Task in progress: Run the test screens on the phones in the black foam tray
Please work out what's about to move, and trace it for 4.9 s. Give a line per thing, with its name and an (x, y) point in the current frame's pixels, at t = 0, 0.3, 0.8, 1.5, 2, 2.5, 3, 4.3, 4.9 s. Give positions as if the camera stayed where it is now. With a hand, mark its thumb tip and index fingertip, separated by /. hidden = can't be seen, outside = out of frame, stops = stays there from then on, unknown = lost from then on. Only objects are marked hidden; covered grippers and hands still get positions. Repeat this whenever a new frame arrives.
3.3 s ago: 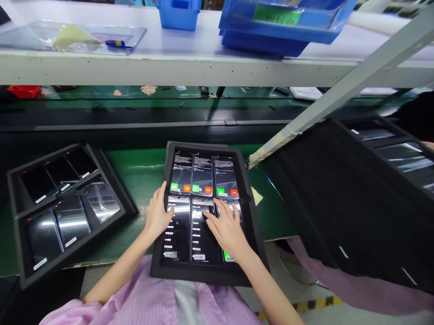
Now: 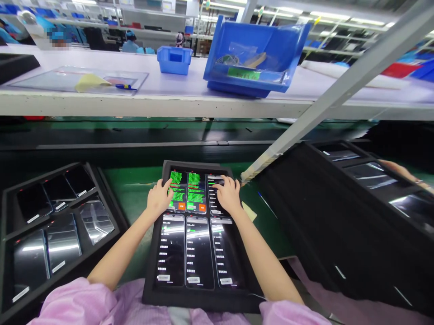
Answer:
left hand: (170, 188)/(171, 179) (168, 209)/(164, 190) (165, 231)/(157, 206) (164, 230)/(159, 204) (172, 215)/(172, 207) (166, 223)/(163, 204) (158, 266)/(165, 229) (173, 192)/(172, 184) (169, 211)/(163, 192)
right hand: (221, 189)/(214, 187) (234, 209)/(222, 203) (233, 247)/(220, 238) (219, 241)/(208, 232) (196, 214)/(193, 207) (218, 221)/(217, 212) (226, 270)/(223, 246) (205, 191)/(202, 188) (235, 216)/(227, 207)

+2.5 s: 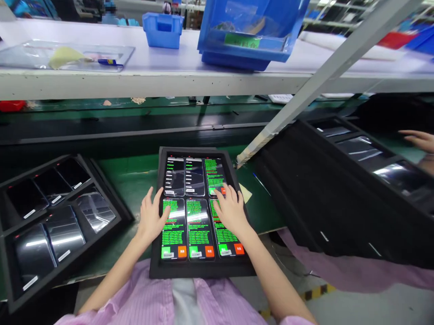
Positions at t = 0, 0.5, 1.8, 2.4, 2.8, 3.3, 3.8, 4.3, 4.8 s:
left hand: (167, 207)/(162, 190) (162, 247)/(166, 213) (171, 178)/(169, 170) (168, 196)/(161, 178) (167, 225)/(157, 201) (164, 219)/(157, 193) (163, 223)/(152, 202) (166, 244)/(148, 212) (163, 234)/(148, 209)
right hand: (217, 202)/(215, 194) (226, 244)/(222, 223) (203, 174)/(200, 172) (233, 195)/(225, 188) (233, 233)/(224, 226) (208, 231)/(200, 224) (209, 230)/(204, 222) (216, 247)/(204, 241) (225, 255)/(211, 250)

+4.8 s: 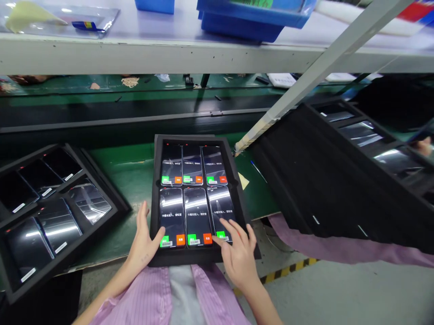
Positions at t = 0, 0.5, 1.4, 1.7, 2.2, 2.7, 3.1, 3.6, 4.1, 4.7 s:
left hand: (161, 225)/(144, 201) (167, 186)/(167, 180) (159, 177)/(162, 171) (159, 171)/(164, 171) (166, 174)/(169, 174) (164, 173)/(167, 168) (162, 180)/(159, 166) (163, 214)/(151, 190) (162, 227)/(155, 198) (163, 221)/(161, 195)
right hand: (223, 243)/(209, 238) (222, 195)/(214, 191) (207, 167)/(199, 171) (207, 167)/(198, 173) (204, 170)/(195, 172) (220, 167)/(213, 175) (227, 177)/(215, 182) (233, 229)/(219, 228) (210, 234)/(197, 229) (213, 229)/(206, 217)

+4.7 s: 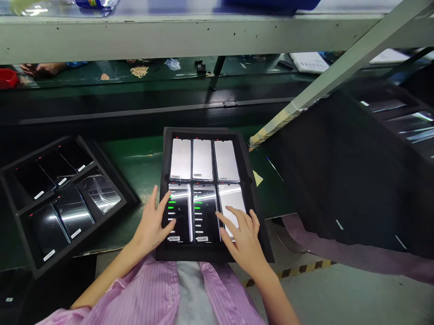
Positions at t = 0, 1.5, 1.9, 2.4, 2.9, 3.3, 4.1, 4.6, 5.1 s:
left hand: (171, 216)/(169, 189) (184, 192)/(190, 166) (181, 193)/(187, 165) (185, 181)/(182, 159) (175, 178)/(175, 163) (174, 179)/(174, 164) (175, 181)/(176, 179) (173, 185)/(172, 170) (168, 231)/(169, 196)
right hand: (223, 227)/(215, 214) (222, 196)/(213, 165) (224, 191)/(213, 163) (205, 197)/(197, 164) (205, 192)/(199, 163) (202, 192)/(197, 166) (202, 188)/(200, 175) (228, 190)/(227, 180) (236, 233)/(234, 211)

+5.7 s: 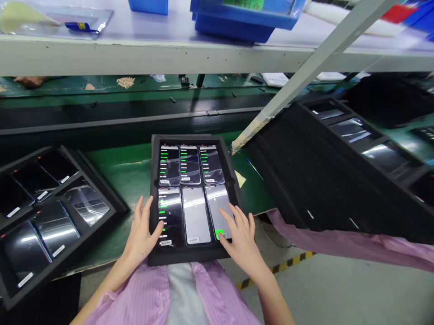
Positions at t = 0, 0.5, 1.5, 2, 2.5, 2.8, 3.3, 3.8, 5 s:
left hand: (160, 221)/(153, 199) (158, 217)/(152, 197) (159, 211)/(157, 195) (161, 183)/(162, 174) (163, 184)/(164, 176) (161, 184)/(162, 174) (163, 216)/(149, 192) (161, 221)/(150, 196) (164, 234)/(151, 201)
right hand: (225, 232)/(219, 212) (215, 233)/(210, 217) (193, 246)/(190, 242) (201, 181)/(195, 177) (205, 180)/(198, 177) (220, 181)/(211, 178) (237, 231)/(224, 231) (233, 235)/(220, 233) (208, 241)/(195, 236)

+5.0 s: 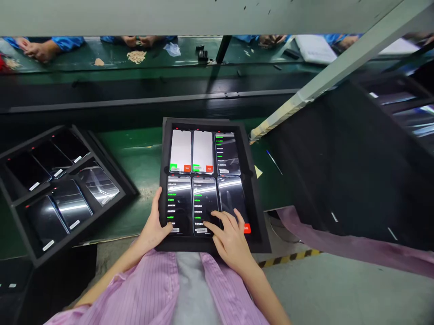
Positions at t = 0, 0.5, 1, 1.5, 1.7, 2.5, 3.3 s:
left hand: (172, 221)/(160, 187) (172, 218)/(160, 187) (170, 207)/(158, 186) (170, 208)/(162, 187) (175, 193)/(174, 178) (170, 196)/(166, 175) (171, 216)/(164, 190)
right hand: (217, 232)/(204, 225) (220, 230)/(206, 223) (229, 168)/(224, 162) (235, 169)/(229, 164) (227, 170)/(221, 166) (231, 180)/(228, 172) (234, 223)/(237, 202)

